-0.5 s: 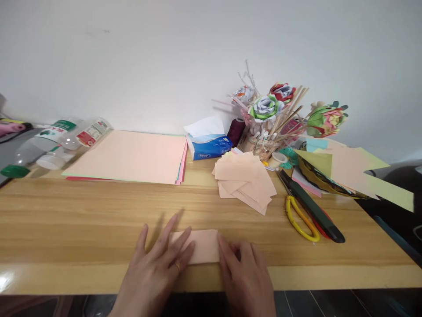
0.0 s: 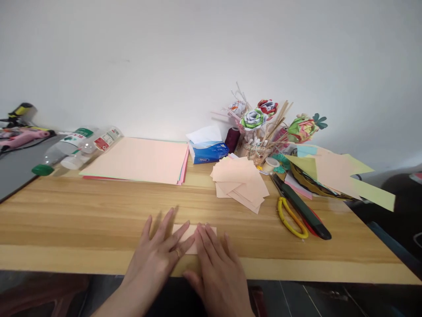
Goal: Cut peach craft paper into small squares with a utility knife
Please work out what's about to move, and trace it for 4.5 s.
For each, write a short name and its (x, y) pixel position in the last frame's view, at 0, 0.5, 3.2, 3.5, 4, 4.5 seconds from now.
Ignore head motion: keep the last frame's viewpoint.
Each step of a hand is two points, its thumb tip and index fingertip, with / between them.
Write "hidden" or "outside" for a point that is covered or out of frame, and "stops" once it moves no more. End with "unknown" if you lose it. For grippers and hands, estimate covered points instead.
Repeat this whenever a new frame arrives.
folded peach paper: (194, 240) (190, 242) (190, 215) (190, 219) (194, 223) (196, 224)
dark green utility knife: (303, 209) (303, 209) hidden (295, 193) (240, 251) (236, 258)
left hand: (188, 249)/(196, 235) (163, 271)/(187, 258) (193, 218)/(194, 203) (194, 217)/(204, 208) (193, 215)/(201, 206) (192, 215)/(199, 209)
right hand: (183, 268)/(195, 232) (182, 291)/(199, 233) unknown

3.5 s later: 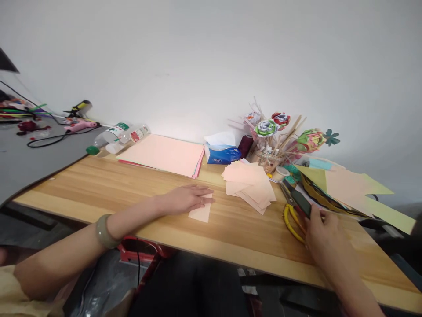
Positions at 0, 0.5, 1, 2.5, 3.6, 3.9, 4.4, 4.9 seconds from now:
folded peach paper: (200, 208) (204, 212) (205, 213) (203, 209) (206, 218) stops
dark green utility knife: (303, 204) (242, 246) (237, 252) (243, 250) (241, 252) (241, 251) (240, 248) (237, 242)
left hand: (204, 206)/(214, 201) (204, 205)/(211, 199) (203, 205)/(209, 201) (203, 223)/(210, 213) (209, 216)/(207, 198) stops
right hand: (306, 219)/(313, 206) (255, 266)/(244, 239) (254, 271)/(237, 249) (261, 266)/(241, 242) (259, 268)/(241, 244) (258, 265)/(240, 241) (255, 256)/(238, 238) (250, 249)/(234, 232)

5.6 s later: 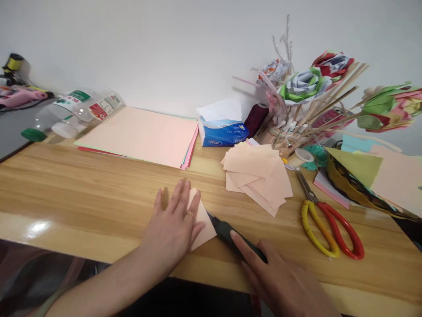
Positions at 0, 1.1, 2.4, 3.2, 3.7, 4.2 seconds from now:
folded peach paper: (200, 222) (200, 221) (194, 219) (232, 176) hidden hidden
dark green utility knife: (234, 238) (228, 228) (320, 200) (342, 222) (350, 228) (350, 228)
stack of small peach and coloured paper pieces: (257, 175) (257, 175) (257, 175) (255, 175) (246, 172) (252, 173)
left hand: (203, 216)/(199, 193) (201, 217)/(194, 190) (180, 202)/(188, 181) (233, 189)/(228, 183) (242, 172)/(238, 153) (249, 181)/(244, 167)
right hand: (250, 261)/(232, 234) (241, 247)/(224, 222) (318, 215)/(329, 193) (324, 214)/(330, 194) (264, 174)/(268, 165) (267, 184)/(310, 161)

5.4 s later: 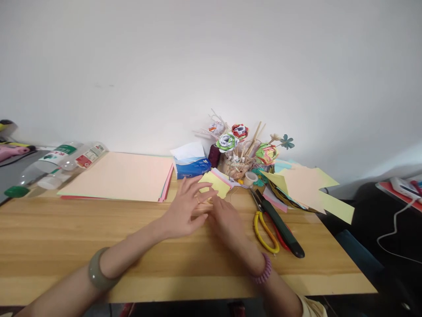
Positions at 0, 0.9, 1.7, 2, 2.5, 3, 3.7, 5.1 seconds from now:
stack of small peach and coloured paper pieces: (211, 191) (207, 194) (202, 194) stops
left hand: (201, 213)/(215, 193) (191, 199)/(194, 179) (187, 192)/(191, 185) (186, 204)/(194, 179) (174, 203)/(183, 181) (187, 210)/(185, 175) (177, 197)/(176, 197) (181, 205)/(180, 189)
right hand: (211, 212)/(207, 191) (206, 210)/(214, 182) (201, 210)/(212, 182) (204, 209)/(205, 187) (201, 212)/(205, 185) (204, 213)/(209, 184) (204, 211)/(207, 185) (202, 213)/(202, 187)

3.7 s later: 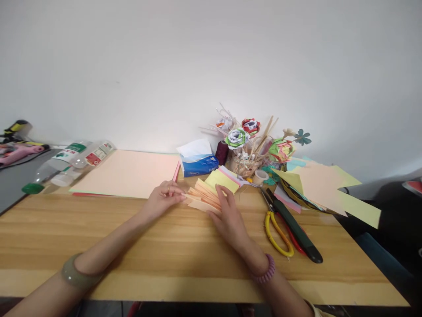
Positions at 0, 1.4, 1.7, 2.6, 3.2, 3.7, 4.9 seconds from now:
stack of small peach and coloured paper pieces: (211, 193) (209, 195) (214, 193) (225, 183) (208, 187) (206, 183) (203, 187)
left hand: (184, 195)/(183, 196) (189, 204)/(188, 188) (201, 204)/(198, 177) (220, 189)/(222, 179) (198, 196)/(197, 168) (197, 188)/(195, 162) (200, 181)/(204, 178)
right hand: (212, 210)/(215, 184) (210, 213)/(210, 186) (218, 212)/(212, 189) (227, 196)/(239, 178) (214, 200)/(227, 177) (220, 194)/(227, 174) (207, 201)/(209, 178)

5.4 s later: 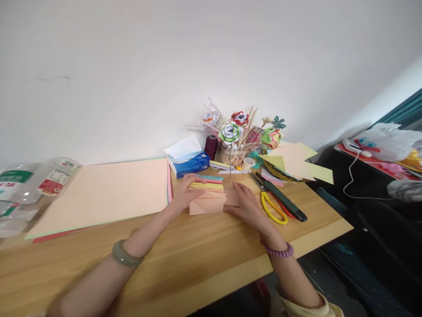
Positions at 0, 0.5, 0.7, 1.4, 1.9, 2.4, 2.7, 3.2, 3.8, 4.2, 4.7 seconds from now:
stack of small peach and coloured paper pieces: (208, 191) (205, 194) (204, 193) (203, 195) (203, 188) (204, 182) (201, 178) (199, 181) (202, 183) (201, 183) (202, 179)
single small peach paper piece: (232, 197) (230, 201) (232, 192) (207, 205) hidden hidden hidden hidden hidden hidden hidden
left hand: (202, 191)/(204, 184) (197, 194)/(203, 185) (196, 193)/(202, 184) (195, 187)/(200, 184) (198, 197)/(201, 175) (195, 189)/(191, 166) (188, 186)/(187, 164) (190, 190)/(194, 171) (190, 172)/(196, 173) (188, 174)/(191, 171) (185, 170)/(191, 171)
right hand: (224, 206)/(231, 182) (227, 196)/(228, 190) (238, 193)/(241, 188) (206, 217)/(207, 206) (207, 198)/(210, 191) (209, 188)/(222, 164) (210, 184)/(216, 161) (206, 190)/(205, 170) (212, 169)/(208, 167) (213, 170)/(209, 167) (205, 186)/(207, 166)

